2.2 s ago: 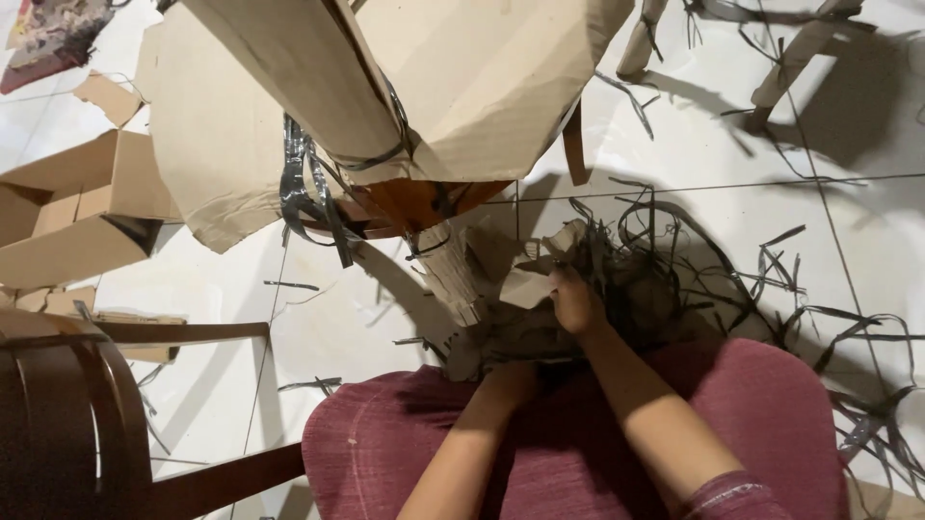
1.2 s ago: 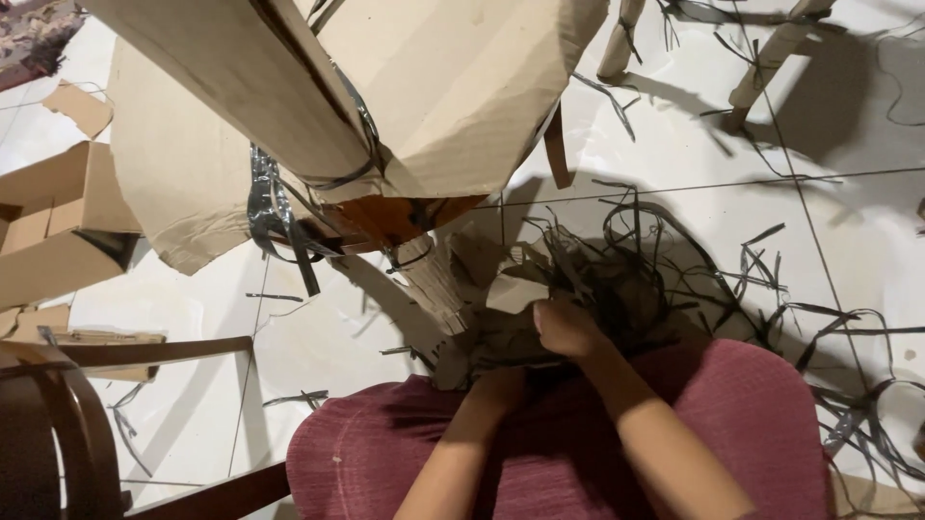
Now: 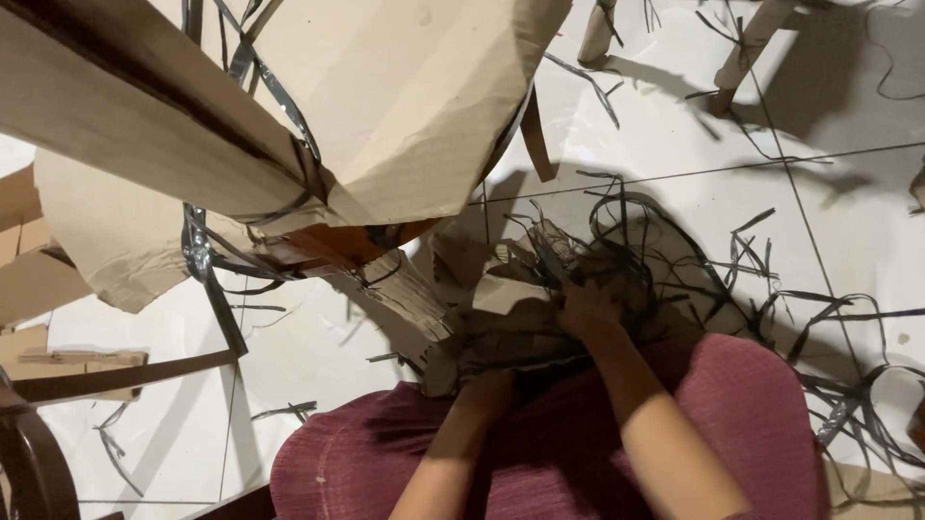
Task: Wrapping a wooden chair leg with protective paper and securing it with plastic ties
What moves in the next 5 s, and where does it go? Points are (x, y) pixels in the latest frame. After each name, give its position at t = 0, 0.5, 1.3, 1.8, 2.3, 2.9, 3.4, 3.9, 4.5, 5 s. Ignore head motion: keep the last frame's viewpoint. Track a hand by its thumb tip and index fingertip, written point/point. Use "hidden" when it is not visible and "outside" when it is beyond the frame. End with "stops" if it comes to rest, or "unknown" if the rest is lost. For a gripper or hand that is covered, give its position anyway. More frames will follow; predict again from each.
short black plastic tie: hidden hidden hidden hidden hidden hidden (550, 287) (519, 330) (538, 299) (483, 353)
left hand: (511, 380)/(512, 386) (511, 379)/(511, 391) (511, 380)/(508, 391) (515, 380)/(520, 374) (516, 384)/(518, 388) (515, 384)/(517, 389) (533, 366)/(532, 360) (501, 334)/(514, 338) (423, 322)/(441, 330) (429, 334)/(449, 339)
right hand: (561, 312)/(567, 288) (570, 308)/(591, 308) (531, 317)/(545, 309) (544, 292)/(558, 283) (536, 302)/(546, 266) (523, 305)/(537, 270) (550, 286)/(543, 272) (536, 338)/(528, 302) (591, 281)/(592, 266) (495, 350)/(498, 361)

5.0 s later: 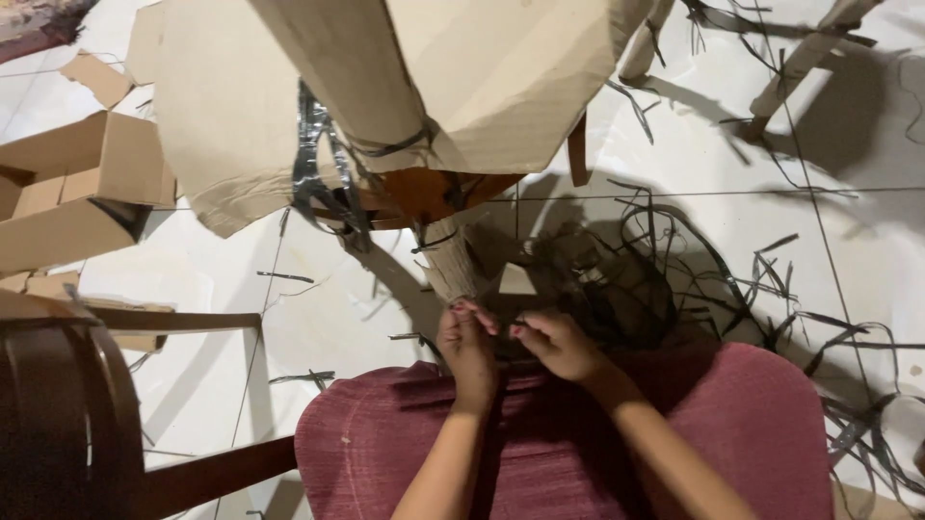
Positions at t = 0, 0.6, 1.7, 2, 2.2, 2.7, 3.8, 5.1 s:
short black plastic tie: (506, 328) (510, 287) (420, 284) (411, 288) (460, 284) (466, 289) (466, 291) (424, 284)
left hand: (456, 304)/(475, 312) (444, 310)/(429, 289) (423, 266)/(422, 248) (427, 280)/(424, 276) (439, 285)/(437, 292) (453, 289)/(460, 281) (451, 297)/(454, 296) (413, 255)/(414, 260)
right hand: (518, 326)/(520, 338) (582, 275)/(566, 271) (493, 250)/(482, 234) (488, 265)/(489, 261) (486, 289)/(483, 286) (475, 298)/(475, 293) (479, 294)/(478, 278) (425, 305)/(425, 312)

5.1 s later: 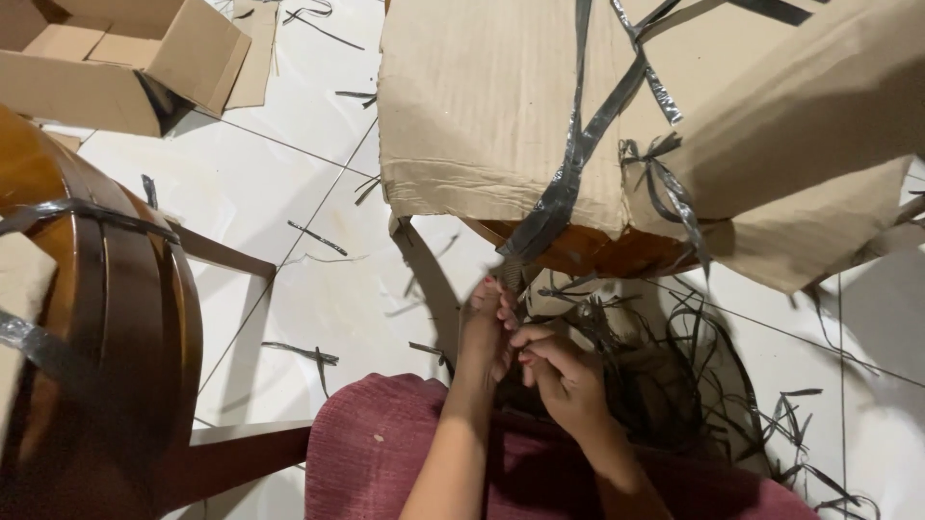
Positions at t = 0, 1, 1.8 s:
short black plastic tie: (516, 321) (523, 309) (548, 329)
left hand: (497, 280)/(500, 287) (526, 305)/(524, 307) (528, 322)/(540, 319)
right hand: (534, 351)/(524, 356) (551, 365)/(551, 375) (546, 362)/(543, 368)

